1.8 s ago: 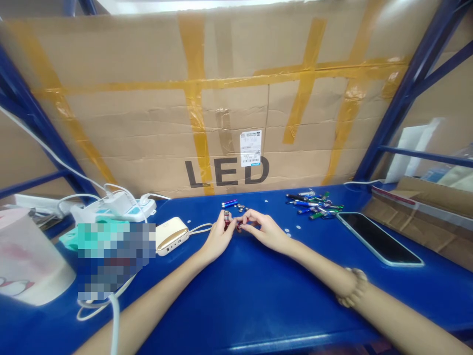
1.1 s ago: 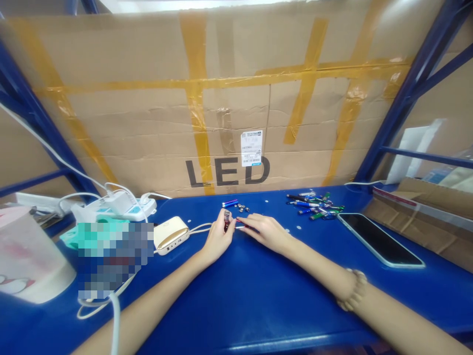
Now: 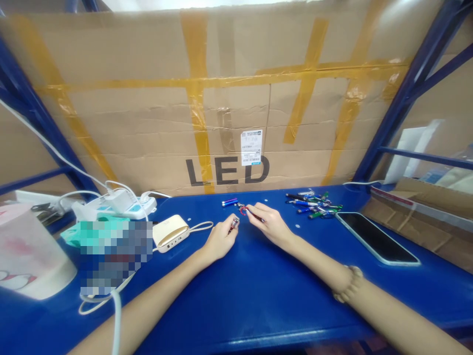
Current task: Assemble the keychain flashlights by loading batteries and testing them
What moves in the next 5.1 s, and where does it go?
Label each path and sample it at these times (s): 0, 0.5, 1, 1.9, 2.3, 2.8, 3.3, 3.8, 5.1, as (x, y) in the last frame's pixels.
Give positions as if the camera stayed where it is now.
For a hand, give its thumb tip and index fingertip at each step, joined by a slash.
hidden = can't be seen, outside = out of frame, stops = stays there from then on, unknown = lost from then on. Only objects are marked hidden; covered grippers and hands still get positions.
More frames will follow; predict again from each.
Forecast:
red mini flashlight: (234, 224) (234, 223) (237, 227) (249, 219) hidden hidden hidden (298, 203) (295, 207)
red carabiner with end cap: (243, 212) (240, 214) (248, 225) (255, 209) hidden hidden hidden hidden hidden
left hand: (237, 226)/(235, 230) (242, 230)/(232, 229) (236, 233)/(242, 227) (242, 227)/(238, 219) (241, 229)/(240, 222) (241, 230)/(240, 222) (241, 230)/(241, 222) (241, 230)/(241, 223) (240, 232)/(243, 231)
right hand: (248, 213)/(242, 212) (244, 220)/(236, 216) (243, 232)/(232, 216) (257, 200)/(251, 198) (311, 179)/(309, 176) (316, 185)/(313, 179) (310, 187)/(308, 183) (306, 193)/(306, 188) (248, 221)/(243, 208)

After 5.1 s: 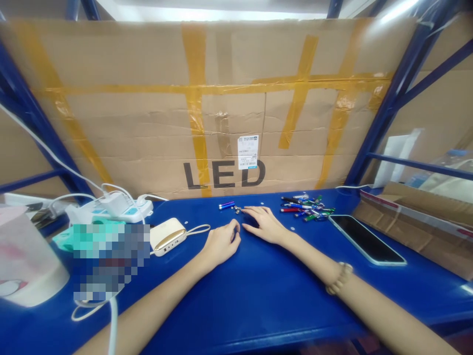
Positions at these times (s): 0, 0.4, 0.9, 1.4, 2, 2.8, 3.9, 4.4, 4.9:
blue mini flashlight: (226, 206) (226, 206) (225, 207) (228, 219) (230, 227) (218, 214) (216, 213) (216, 214) (224, 219)
left hand: (236, 234)/(239, 234) (234, 226)/(236, 225) (225, 222)/(227, 220) (226, 226)/(229, 219) (235, 227)/(234, 224) (227, 213)/(219, 209) (224, 212)/(220, 204) (223, 213)/(219, 206) (231, 218)/(232, 216)
right hand: (244, 224)/(240, 211) (231, 219)/(227, 207) (234, 211)/(227, 207) (230, 223)/(226, 219) (240, 229)/(238, 224) (233, 243)/(226, 229) (236, 240)/(230, 223) (232, 243)/(221, 240) (239, 227)/(235, 226)

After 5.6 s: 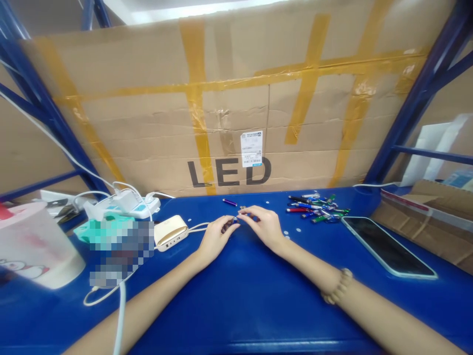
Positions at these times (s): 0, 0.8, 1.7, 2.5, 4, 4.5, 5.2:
right hand: (241, 215)/(238, 215) (237, 224)/(233, 223) (247, 217)/(245, 215) (245, 220)/(245, 221) (237, 226)/(232, 223) (243, 223)/(240, 209) (243, 220)/(237, 206)

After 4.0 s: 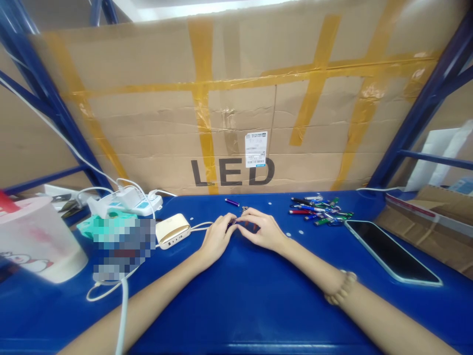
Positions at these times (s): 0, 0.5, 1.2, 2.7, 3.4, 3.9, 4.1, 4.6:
blue mini flashlight: (231, 223) (232, 224) (232, 224) (231, 221) (234, 218) (236, 220) (240, 223) (245, 235)
left hand: (236, 224)/(238, 224) (238, 222)/(236, 224) (239, 223)/(238, 225) (234, 220)/(236, 219) (236, 220)/(240, 221) (237, 223)/(243, 218) (240, 226)/(245, 225) (244, 236)/(247, 238)
right hand: (240, 226)/(236, 223) (245, 223)/(243, 210) (246, 220)/(240, 207) (242, 216)/(238, 212) (251, 213)/(253, 210) (243, 218)/(242, 216) (246, 225)/(247, 228) (247, 236)/(252, 238)

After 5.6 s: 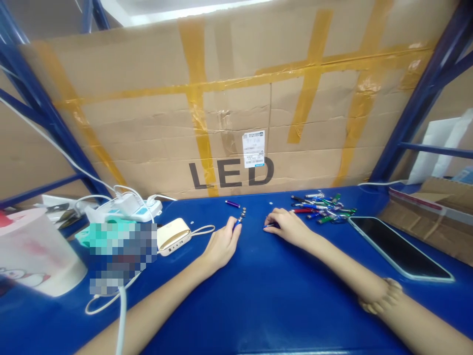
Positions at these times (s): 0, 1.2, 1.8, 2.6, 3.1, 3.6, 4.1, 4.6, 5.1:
blue mini flashlight: (237, 223) (233, 230) (239, 235) (238, 234) (229, 225) (231, 227) (234, 232) (235, 235) (242, 238)
blue carabiner with end cap: (268, 224) (251, 232) (252, 233) (252, 228) (250, 230) (255, 231) (249, 238) (251, 241) (255, 222)
left hand: (239, 225)/(238, 231) (244, 232)/(236, 235) (249, 234)/(242, 238) (246, 235)/(241, 234) (245, 225)/(235, 229) (249, 227)/(232, 233) (248, 230)/(236, 235) (246, 230)/(237, 236) (249, 237)/(246, 243)
right hand: (265, 227)/(267, 227) (249, 233)/(243, 225) (252, 235)/(245, 226) (253, 223)/(247, 232) (252, 235)/(244, 229) (253, 235)/(250, 225) (251, 243)/(251, 239) (252, 246)/(253, 246) (259, 222)/(254, 228)

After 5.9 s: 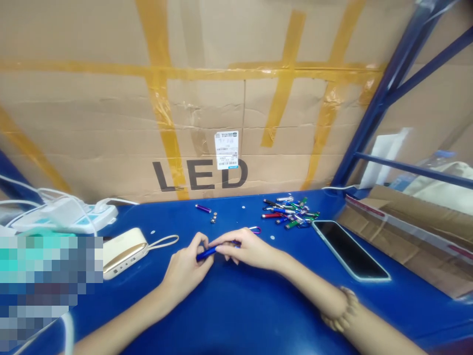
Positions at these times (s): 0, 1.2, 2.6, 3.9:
blue mini flashlight: (206, 253) (281, 201) hidden hidden
purple mini flashlight: (203, 208) (203, 208) hidden (224, 263)
purple carabiner with end cap: (254, 230) (254, 230) (252, 229) (240, 230)
left hand: (210, 253)/(207, 249) (210, 256)/(213, 249) (196, 219)/(211, 209) (224, 270)/(218, 263)
right hand: (216, 250)/(205, 245) (288, 200)/(285, 198) (246, 220)/(241, 220) (231, 233)/(225, 230)

